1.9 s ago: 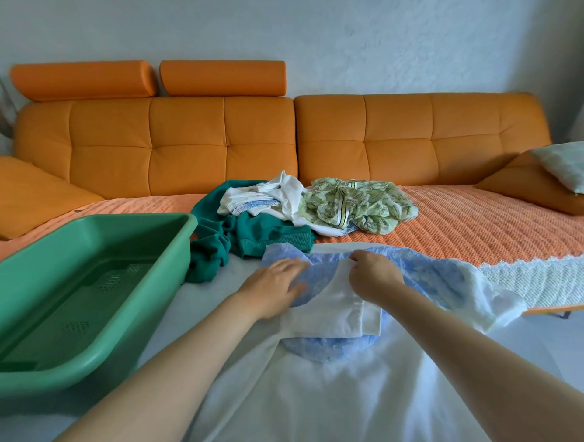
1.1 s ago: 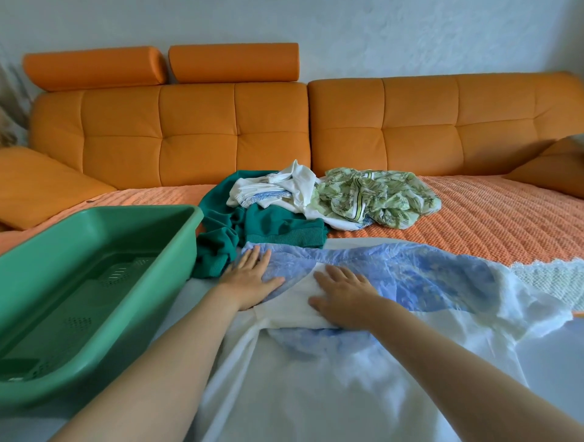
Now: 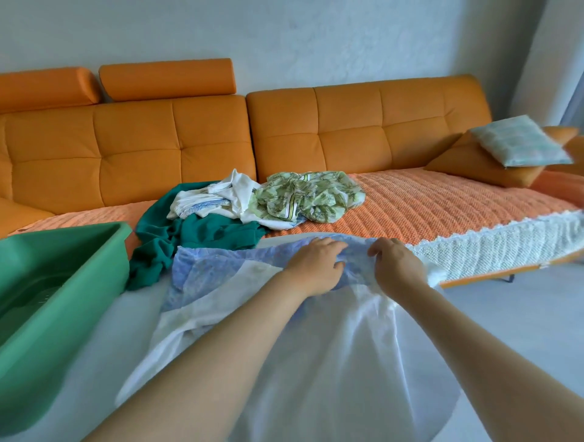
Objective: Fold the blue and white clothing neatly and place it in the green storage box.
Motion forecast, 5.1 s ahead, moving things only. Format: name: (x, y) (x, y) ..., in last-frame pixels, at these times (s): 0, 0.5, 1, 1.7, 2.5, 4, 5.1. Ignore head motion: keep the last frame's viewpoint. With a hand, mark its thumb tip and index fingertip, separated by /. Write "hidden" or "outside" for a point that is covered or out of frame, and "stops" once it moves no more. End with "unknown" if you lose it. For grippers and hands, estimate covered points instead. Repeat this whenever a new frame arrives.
blue and white shirt: (292, 328) (282, 339) (302, 328) (285, 326) (279, 327) (243, 322) (276, 313)
left hand: (341, 258)/(345, 240) (397, 292)/(395, 266) (328, 217)/(327, 234) (306, 257)/(304, 243) (277, 258)/(286, 246) (172, 281)/(169, 271) (250, 265)/(248, 245)
right hand: (383, 257)/(370, 253) (424, 271)/(433, 277) (321, 259)/(315, 257) (327, 275)/(320, 251) (296, 274)/(301, 256) (230, 276)/(233, 251) (261, 252)/(264, 236)

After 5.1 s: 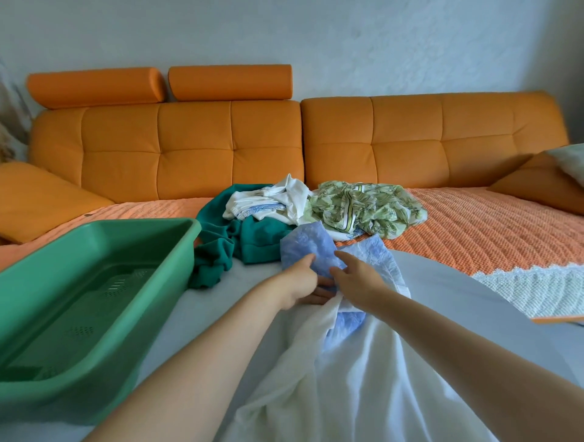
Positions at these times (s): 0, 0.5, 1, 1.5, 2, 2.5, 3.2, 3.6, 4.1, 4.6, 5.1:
blue and white shirt: (345, 333) (350, 330) (345, 323) (346, 325) (340, 361) (359, 377) (369, 385) (372, 376) (363, 362) (352, 336) (357, 327)
left hand: (319, 278)/(315, 255) (327, 289)/(317, 252) (322, 281)/(308, 250) (318, 276)/(298, 244) (291, 331)/(278, 339) (282, 345)/(272, 370) (328, 340)/(340, 344) (358, 419)/(340, 346) (340, 340)/(321, 290) (329, 285)/(314, 262) (351, 267)/(342, 248)
right hand: (333, 265)/(334, 248) (338, 288)/(340, 278) (337, 296)/(324, 261) (330, 280)/(326, 256) (315, 343)/(317, 294) outside/(306, 414) (371, 419)/(365, 364) (407, 408)/(391, 357) (349, 333)/(348, 297) (329, 289)/(331, 270) (393, 266)/(395, 254)

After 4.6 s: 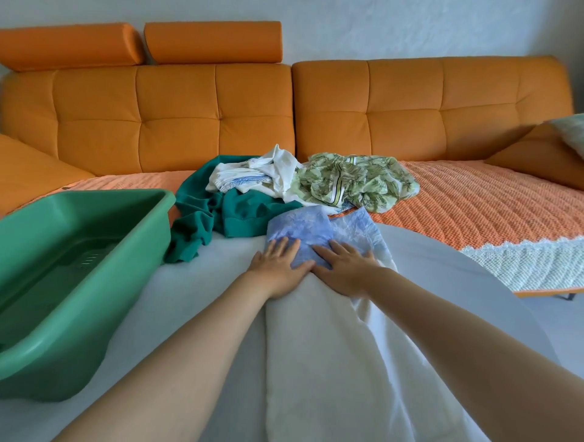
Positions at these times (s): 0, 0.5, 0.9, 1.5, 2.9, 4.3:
blue and white shirt: (333, 310) (339, 301) (340, 295) (311, 288) (299, 307) (315, 357)
left hand: (311, 259)/(297, 236) (335, 241)/(327, 221) (330, 232)/(325, 229) (288, 227)/(274, 201) (284, 249)/(282, 233) (291, 348)/(279, 315)
right hand: (311, 263)/(314, 244) (379, 240)/(382, 227) (373, 233)/(382, 238) (325, 235)/(307, 233) (284, 271)/(298, 229) (343, 365)/(332, 363)

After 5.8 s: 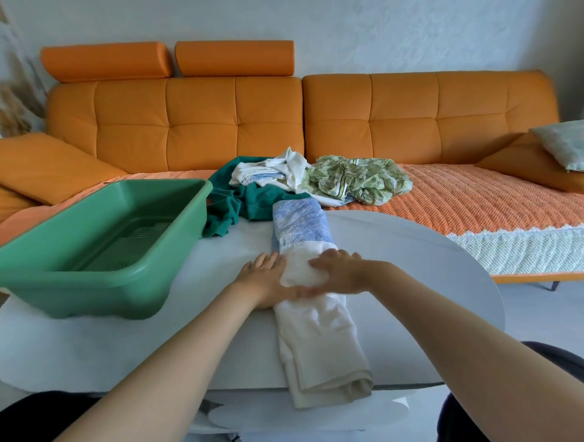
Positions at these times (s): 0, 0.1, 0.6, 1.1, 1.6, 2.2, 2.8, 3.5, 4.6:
blue and white shirt: (310, 292) (312, 291) (308, 295) (312, 286) (311, 289) (312, 290) (310, 265) (309, 251) (307, 255)
left hand: (304, 284)/(281, 253) (300, 258)/(282, 240) (302, 276)/(283, 246) (332, 388)/(344, 342) (329, 306)/(325, 333) (310, 328)/(301, 291) (314, 330)/(309, 263) (318, 294)/(317, 264) (286, 255)/(286, 251)
right hand: (303, 292)/(309, 261) (301, 257)/(305, 248) (309, 273)/(311, 243) (317, 296)/(306, 285) (321, 309)/(313, 271) (357, 355)/(311, 327) (335, 260)/(351, 284) (337, 253)/(345, 258) (329, 251)/(344, 265)

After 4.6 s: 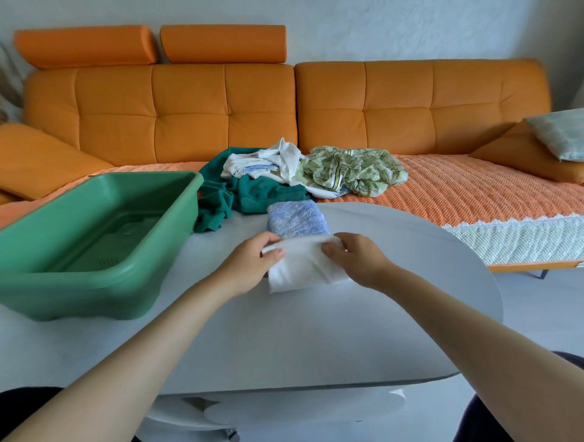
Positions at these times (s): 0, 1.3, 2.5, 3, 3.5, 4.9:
blue and white shirt: (303, 250) (300, 243) (300, 244) (299, 248) (308, 252) (271, 220)
left hand: (282, 250)/(282, 246) (296, 265)/(282, 263) (297, 263)/(293, 254) (282, 235)/(283, 216) (296, 235)/(300, 229) (238, 219)/(261, 191)
right hand: (326, 246)/(341, 260) (319, 263)/(316, 247) (324, 262)/(316, 243) (309, 229)/(319, 210) (314, 235)/(304, 224) (295, 234)/(280, 203)

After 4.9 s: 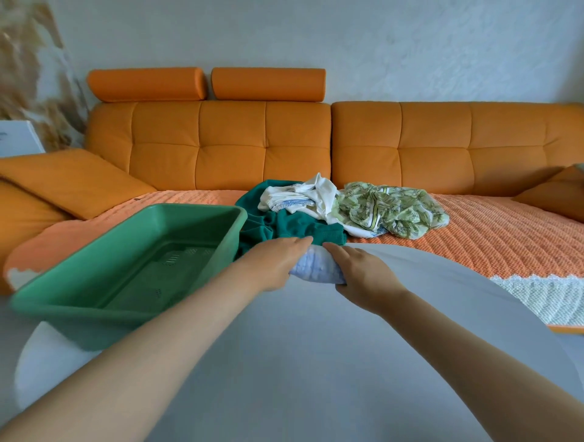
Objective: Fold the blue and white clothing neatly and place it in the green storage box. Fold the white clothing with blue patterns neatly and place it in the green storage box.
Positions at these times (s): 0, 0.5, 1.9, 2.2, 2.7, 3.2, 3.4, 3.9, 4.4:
blue and white shirt: (317, 265) (173, 241) (141, 294) (127, 288) (123, 289) (119, 292) (116, 288) (125, 285) (133, 283)
left hand: (284, 262)/(308, 235) (136, 254)/(159, 215) (73, 266)/(99, 239) (74, 261)/(95, 238) (83, 263)/(100, 241) (94, 260)/(105, 240) (96, 257)/(101, 236) (224, 189)/(228, 180) (295, 201)/(295, 198)
right hand: (341, 282)/(326, 247) (202, 238)/(178, 215) (121, 307)/(153, 300) (108, 291)/(133, 301) (99, 310)/(125, 265) (92, 315)/(114, 267) (88, 303)/(115, 263) (255, 210)/(255, 211) (317, 214)/(312, 208)

